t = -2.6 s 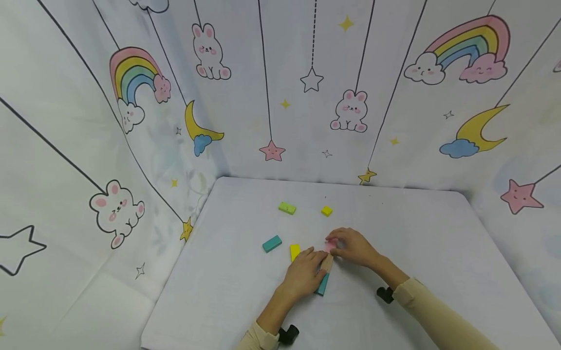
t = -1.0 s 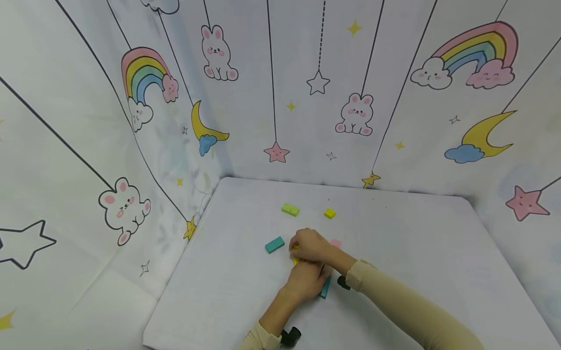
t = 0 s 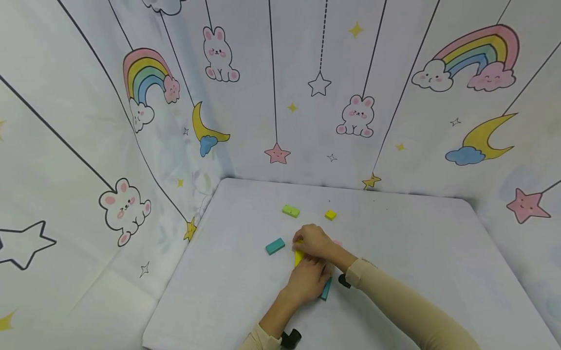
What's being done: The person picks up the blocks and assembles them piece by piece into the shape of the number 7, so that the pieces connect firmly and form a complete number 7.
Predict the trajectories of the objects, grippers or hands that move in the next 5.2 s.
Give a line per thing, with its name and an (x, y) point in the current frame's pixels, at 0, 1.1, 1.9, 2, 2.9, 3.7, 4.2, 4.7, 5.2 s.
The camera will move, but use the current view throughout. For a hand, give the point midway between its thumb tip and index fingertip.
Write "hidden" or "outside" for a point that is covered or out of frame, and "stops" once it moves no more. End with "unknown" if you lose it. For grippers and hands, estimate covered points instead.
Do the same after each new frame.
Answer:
long yellow block: (299, 255) (302, 250) (310, 243) (310, 243) (313, 240) (320, 236) (323, 235) (328, 234) (331, 232)
right hand: (295, 247) (302, 238) (309, 230) (309, 230) (313, 228) (321, 224) (325, 222) (329, 220) (333, 219)

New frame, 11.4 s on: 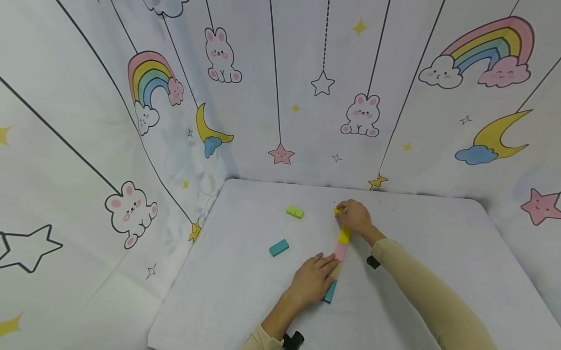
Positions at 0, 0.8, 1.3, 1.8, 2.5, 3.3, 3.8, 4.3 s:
small yellow block: (338, 211) (345, 211) (347, 212) (349, 214) (350, 217) stops
right hand: (340, 212) (347, 211) (350, 212) (352, 213) (352, 215) stops

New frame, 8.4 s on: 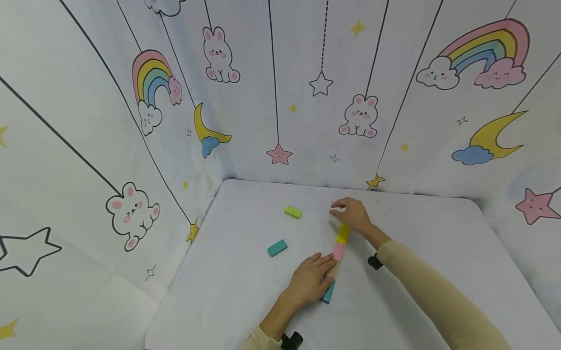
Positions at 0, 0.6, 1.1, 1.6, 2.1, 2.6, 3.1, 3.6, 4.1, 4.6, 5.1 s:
lime green block: (293, 212) (293, 212) (293, 212) (293, 211) (295, 212) (302, 213) (308, 213) (312, 212) (316, 212) (319, 212) (321, 213)
right hand: (334, 210) (313, 213) (304, 213) (299, 214) (304, 214) (311, 215) (317, 214) (321, 214) (325, 214) (328, 214) (330, 214)

